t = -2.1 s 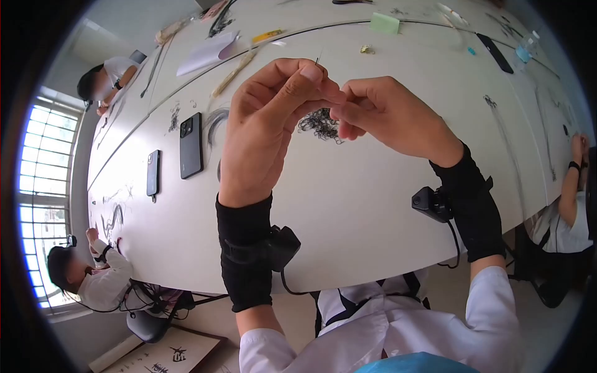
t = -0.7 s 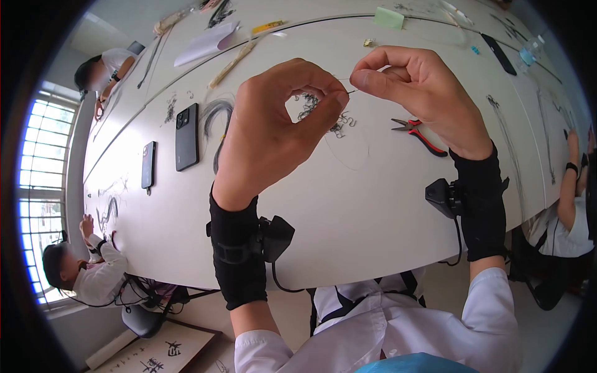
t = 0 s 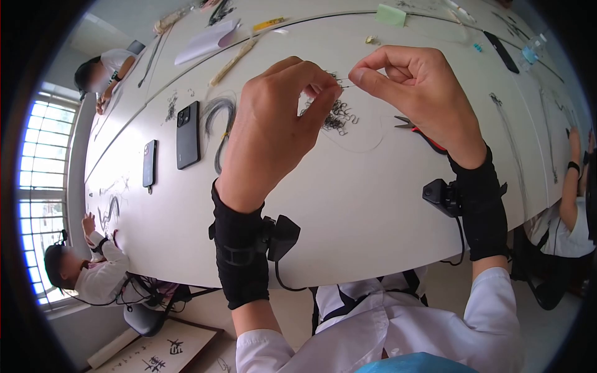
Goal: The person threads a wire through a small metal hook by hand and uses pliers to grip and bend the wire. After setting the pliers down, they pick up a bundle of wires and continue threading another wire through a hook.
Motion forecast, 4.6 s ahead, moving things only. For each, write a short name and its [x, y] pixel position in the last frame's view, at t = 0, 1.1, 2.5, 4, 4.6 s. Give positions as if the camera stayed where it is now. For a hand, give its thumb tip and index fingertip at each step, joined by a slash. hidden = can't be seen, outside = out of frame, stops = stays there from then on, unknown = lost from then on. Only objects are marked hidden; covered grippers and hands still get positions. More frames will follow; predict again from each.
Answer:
right hand: [360, 78]/[362, 77] [354, 85]/[356, 87] [353, 87]/[355, 91] [353, 83]/[354, 91] [364, 74]/[362, 81]

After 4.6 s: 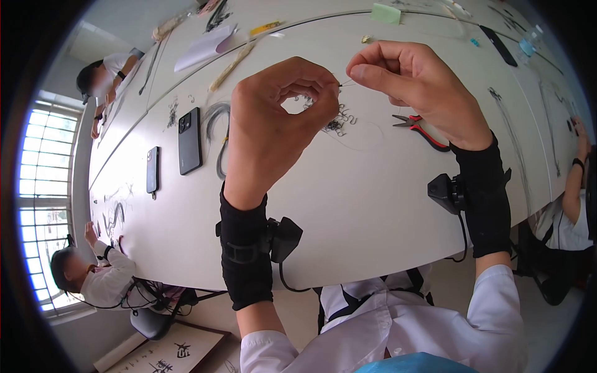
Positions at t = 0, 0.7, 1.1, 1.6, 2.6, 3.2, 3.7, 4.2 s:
small metal hook: [340, 85] [342, 82] [349, 82] [330, 56] [351, 72] [354, 77] [325, 57] [350, 69]
thin wire strand: [364, 149] [364, 135] [368, 142] [336, 65] [384, 123] [371, 121] [335, 60] [357, 98]
left hand: [331, 92]/[330, 86] [334, 91]/[332, 81] [339, 92]/[336, 79] [321, 69]/[313, 59] [339, 80]/[336, 71] [340, 82]/[337, 77] [317, 67]/[313, 62] [338, 79]/[336, 72]
right hand: [355, 75]/[355, 81] [347, 73]/[349, 70] [357, 65]/[352, 69] [341, 74]/[341, 72] [359, 66]/[353, 71] [361, 64]/[360, 60] [342, 87]/[344, 81] [356, 66]/[356, 67]

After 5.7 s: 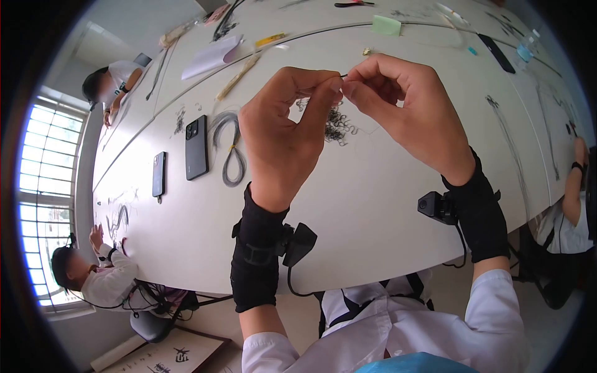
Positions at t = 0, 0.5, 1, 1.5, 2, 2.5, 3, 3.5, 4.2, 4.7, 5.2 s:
small metal hook: [342, 76] [366, 95] [330, 71] [346, 79] [330, 73] [345, 90] [334, 79] [346, 84] [342, 81] [340, 82] [321, 80]
thin wire strand: [347, 98] [363, 88] [333, 83] [376, 149] [369, 143] [351, 114] [341, 88] [371, 126] [380, 135] [368, 127] [334, 80]
left hand: [334, 86]/[330, 83] [351, 103]/[347, 97] [325, 84]/[318, 79] [339, 91]/[336, 80] [328, 87]/[321, 84] [338, 99]/[334, 95] [327, 91]/[324, 88] [340, 97]/[335, 92] [340, 91]/[336, 81] [335, 87]/[332, 84] [312, 78]/[320, 83]
right hand: [350, 93]/[352, 90] [361, 75]/[358, 77] [341, 95]/[336, 92] [356, 74]/[347, 81] [349, 80]/[344, 85] [353, 89]/[357, 84] [349, 100]/[352, 98] [354, 82]/[351, 81] [353, 78]/[349, 82] [349, 84]/[347, 89] [341, 89]/[339, 104]

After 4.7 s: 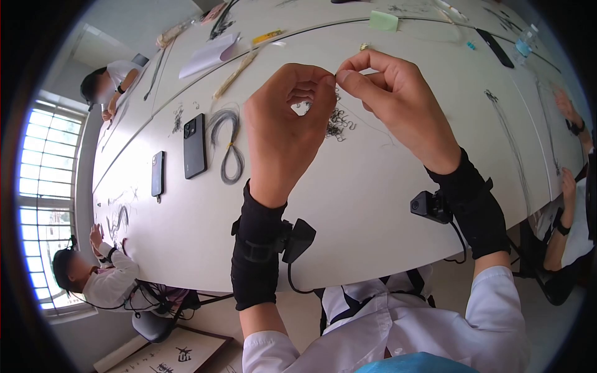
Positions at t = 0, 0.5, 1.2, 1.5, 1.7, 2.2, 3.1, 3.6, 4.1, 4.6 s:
red and black pliers: [394, 130] [394, 130] [394, 130] [394, 130] [394, 130] [394, 130] [394, 130] [394, 130] [394, 130] [419, 122]
small metal hook: [335, 76] [316, 75] [315, 82] [315, 80] [318, 83] [323, 86] [319, 82] [319, 83] [312, 82] [323, 88]
thin wire strand: [364, 121] [329, 75] [325, 81] [323, 80] [324, 77] [328, 80] [323, 82] [325, 82] [353, 118] [358, 129]
left hand: [330, 81]/[327, 78] [306, 73]/[314, 77] [296, 77]/[312, 80] [296, 77]/[312, 82] [305, 81]/[315, 89] [312, 84]/[318, 94] [309, 81]/[315, 84] [311, 83]/[316, 89] [306, 82]/[310, 89] [316, 88]/[320, 94]
right hand: [343, 78]/[342, 83] [336, 83]/[335, 98] [334, 87]/[337, 97] [335, 84]/[335, 92] [337, 81]/[338, 87] [336, 84]/[338, 93] [331, 96]/[333, 100] [337, 87]/[343, 82] [405, 118]/[406, 89] [420, 125]/[425, 113]

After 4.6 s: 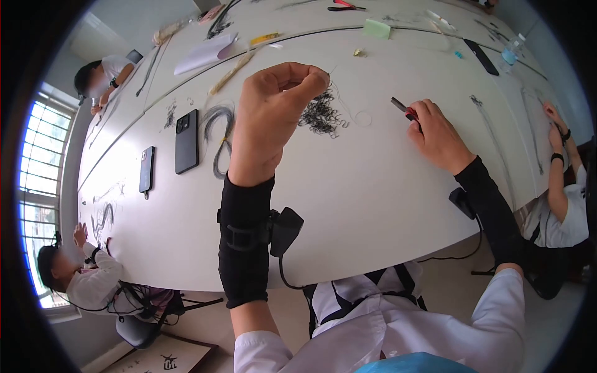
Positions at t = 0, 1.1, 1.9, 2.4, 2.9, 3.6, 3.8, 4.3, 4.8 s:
red and black pliers: [411, 115] [383, 100] [504, 92] [424, 82] [395, 66] [422, 67] [375, 71] [364, 67] [373, 65]
small metal hook: [328, 79] [341, 87] [331, 83] [345, 87] [346, 92] [350, 85] [353, 88] [350, 86] [331, 70]
thin wire strand: [358, 117] [350, 74] [400, 64] [367, 141] [375, 71] [385, 131] [366, 118] [371, 133] [369, 131]
left hand: [324, 78]/[324, 85] [335, 84]/[335, 89] [324, 82]/[326, 92] [335, 85]/[336, 93] [337, 87]/[339, 97] [346, 82]/[344, 92] [346, 83]/[348, 93] [340, 80]/[348, 90] [330, 71]/[330, 76]
right hand: [409, 123]/[414, 113] [386, 95]/[391, 106] [503, 80]/[498, 92] [425, 85]/[414, 84] [396, 62]/[389, 71] [413, 72]/[407, 63] [366, 83]/[365, 86] [357, 80]/[360, 85] [375, 65]/[367, 80]

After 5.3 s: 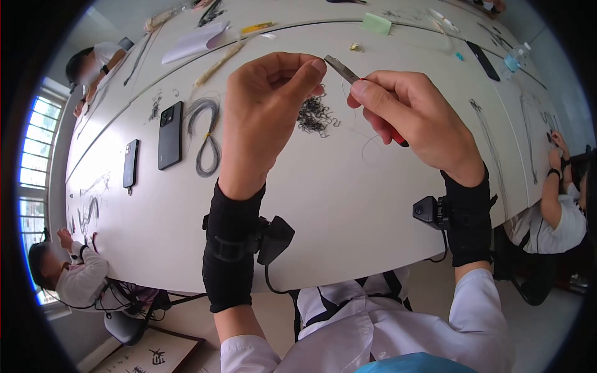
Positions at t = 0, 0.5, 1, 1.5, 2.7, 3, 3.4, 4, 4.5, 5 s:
red and black pliers: [366, 94] [373, 71] [388, 57] [382, 68] [365, 83] [364, 83] [364, 83] [362, 82] [382, 67] [403, 59]
small metal hook: [325, 61] [316, 59] [361, 71] [365, 87] [320, 50] [319, 49] [320, 49] [318, 49] [362, 75] [371, 69]
thin wire strand: [364, 140] [357, 130] [372, 140] [376, 143] [365, 141] [365, 142] [365, 142] [365, 140] [369, 139] [376, 138]
left hand: [323, 64]/[317, 68] [306, 58]/[315, 62] [340, 72]/[351, 72] [344, 92]/[361, 78] [320, 61]/[310, 54] [324, 61]/[310, 55] [325, 60]/[310, 55] [324, 60]/[310, 56] [345, 81]/[346, 72] [360, 80]/[356, 77]
right hand: [358, 87]/[358, 113] [362, 80]/[350, 85] [378, 68]/[361, 65] [382, 81]/[360, 74] [351, 91]/[357, 97] [351, 91]/[357, 97] [352, 92]/[356, 96] [351, 92]/[357, 98] [381, 71]/[371, 87] [395, 58]/[384, 82]

